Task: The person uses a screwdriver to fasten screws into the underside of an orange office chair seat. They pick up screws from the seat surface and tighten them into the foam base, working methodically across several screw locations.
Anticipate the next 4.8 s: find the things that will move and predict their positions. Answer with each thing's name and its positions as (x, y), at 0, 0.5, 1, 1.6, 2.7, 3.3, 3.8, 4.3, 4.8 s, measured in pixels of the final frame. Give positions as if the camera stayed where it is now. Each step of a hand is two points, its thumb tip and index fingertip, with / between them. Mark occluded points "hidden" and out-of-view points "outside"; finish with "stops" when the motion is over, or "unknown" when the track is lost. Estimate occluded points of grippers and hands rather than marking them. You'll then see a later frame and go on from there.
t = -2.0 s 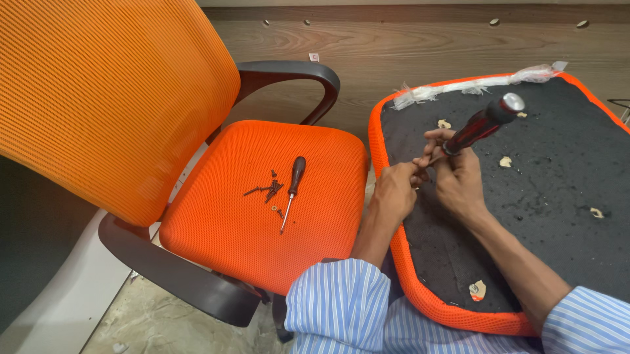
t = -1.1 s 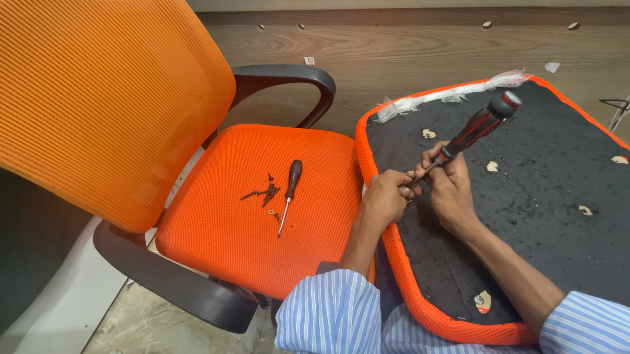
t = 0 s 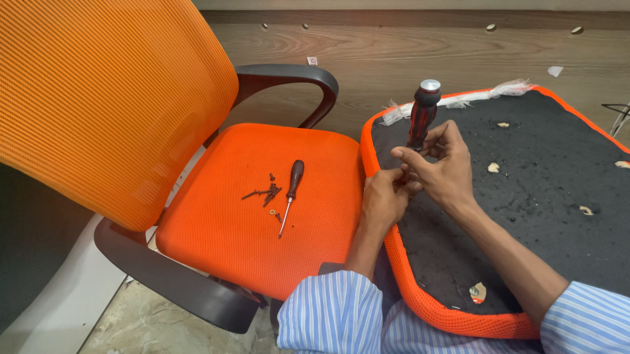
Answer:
large red and black screwdriver: (419, 128) (429, 119) (427, 118) (448, 125) (424, 125) (427, 129) (425, 129) (431, 125) (431, 124)
right hand: (397, 152)/(427, 145) (416, 127)/(416, 103) (414, 140)/(431, 112) (413, 147)/(448, 115) (422, 148)/(424, 133) (409, 157)/(414, 135) (411, 156)/(423, 140) (426, 149)/(419, 126) (418, 153)/(422, 131)

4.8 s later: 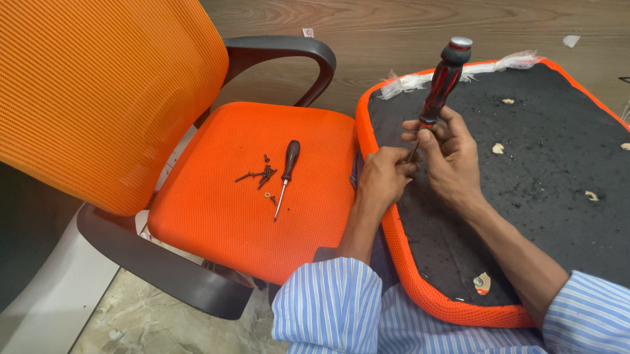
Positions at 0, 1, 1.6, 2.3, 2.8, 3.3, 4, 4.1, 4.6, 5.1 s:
large red and black screwdriver: (436, 100) (448, 107) (430, 105) (442, 103) (425, 104) (425, 103) (442, 104) (446, 104) (423, 102) (445, 104)
right hand: (421, 132)/(426, 108) (439, 128)/(436, 95) (416, 137)/(429, 121) (427, 129)/(446, 118) (420, 133)/(422, 114) (430, 131)/(435, 122) (428, 130)/(444, 124) (426, 130)/(445, 127) (424, 133)/(439, 109) (424, 135)/(443, 107)

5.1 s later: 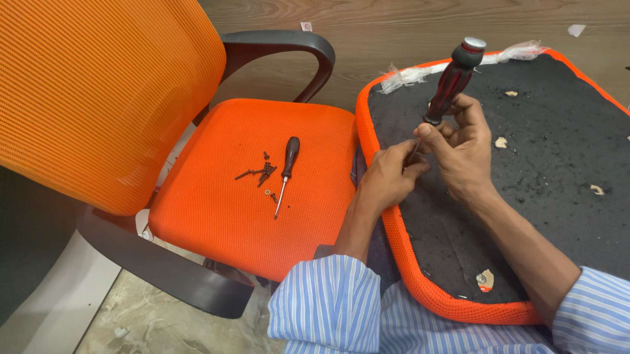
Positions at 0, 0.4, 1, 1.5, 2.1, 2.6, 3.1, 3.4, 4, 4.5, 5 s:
large red and black screwdriver: (444, 97) (459, 99) (444, 96) (442, 92) (436, 97) (436, 97) (431, 97) (435, 100) (426, 96) (440, 98) (428, 95)
left hand: (424, 165)/(422, 153) (419, 158)/(418, 149) (424, 166)/(420, 157) (413, 160)/(418, 151) (417, 166)/(414, 160) (409, 165)/(419, 151) (406, 163)/(414, 134) (418, 160)/(417, 153) (408, 165)/(420, 149) (414, 162)/(414, 155) (409, 170)/(418, 154)
right hand: (423, 129)/(441, 100) (426, 123)/(440, 92) (422, 122)/(432, 106) (438, 114)/(431, 96) (421, 125)/(423, 109) (417, 126)/(422, 106) (421, 123)/(419, 105) (412, 129)/(425, 113) (418, 127)/(419, 102) (416, 130)/(422, 104) (420, 125)/(421, 102)

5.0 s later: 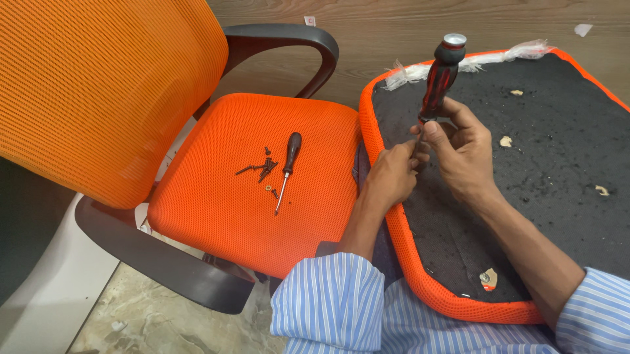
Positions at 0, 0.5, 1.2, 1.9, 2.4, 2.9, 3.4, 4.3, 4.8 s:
large red and black screwdriver: (435, 94) (443, 99) (439, 98) (458, 102) (445, 97) (441, 97) (463, 106) (445, 100) (436, 98)
right hand: (427, 125)/(428, 101) (419, 129)/(437, 107) (421, 130)/(433, 104) (443, 119)/(446, 85) (429, 126)/(434, 97) (439, 121)/(435, 93) (425, 127)/(439, 92) (428, 127)/(427, 99) (432, 126)/(424, 99)

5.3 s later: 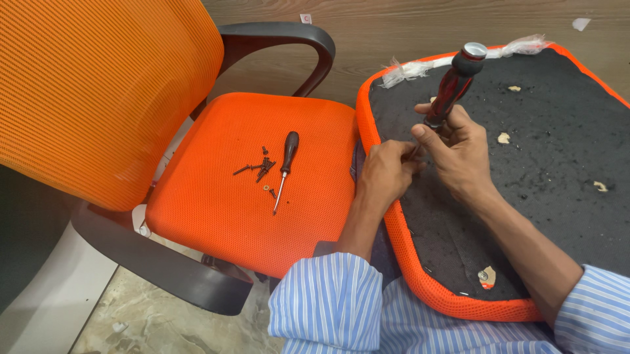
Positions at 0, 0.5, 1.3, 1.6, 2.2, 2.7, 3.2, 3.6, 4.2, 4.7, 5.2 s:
large red and black screwdriver: (445, 99) (431, 95) (443, 101) (440, 95) (436, 97) (442, 94) (439, 94) (455, 99) (444, 93) (464, 104) (453, 97)
right hand: (414, 131)/(418, 114) (426, 126)/(418, 97) (411, 134)/(422, 116) (418, 128)/(424, 94) (416, 128)/(429, 111) (430, 117)/(430, 92) (425, 122)/(434, 98) (422, 124)/(437, 91) (427, 121)/(443, 94) (440, 117)/(454, 86) (428, 123)/(450, 96)

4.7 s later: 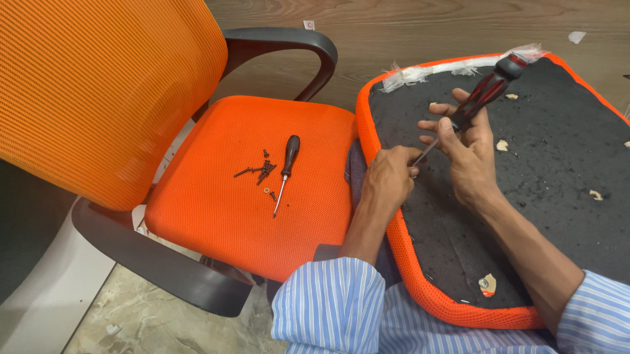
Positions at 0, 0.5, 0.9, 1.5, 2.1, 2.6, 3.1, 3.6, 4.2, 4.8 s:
large red and black screwdriver: (468, 110) (457, 104) (460, 105) (456, 107) (437, 102) (443, 102) (438, 103) (453, 106) (437, 101) (449, 106)
right hand: (444, 123)/(458, 92) (432, 129)/(453, 102) (440, 124)/(444, 94) (426, 134)/(447, 112) (424, 134)/(428, 107) (426, 134)/(431, 112) (424, 135)/(426, 117) (432, 130)/(430, 105) (432, 128)/(438, 100) (423, 138)/(431, 112)

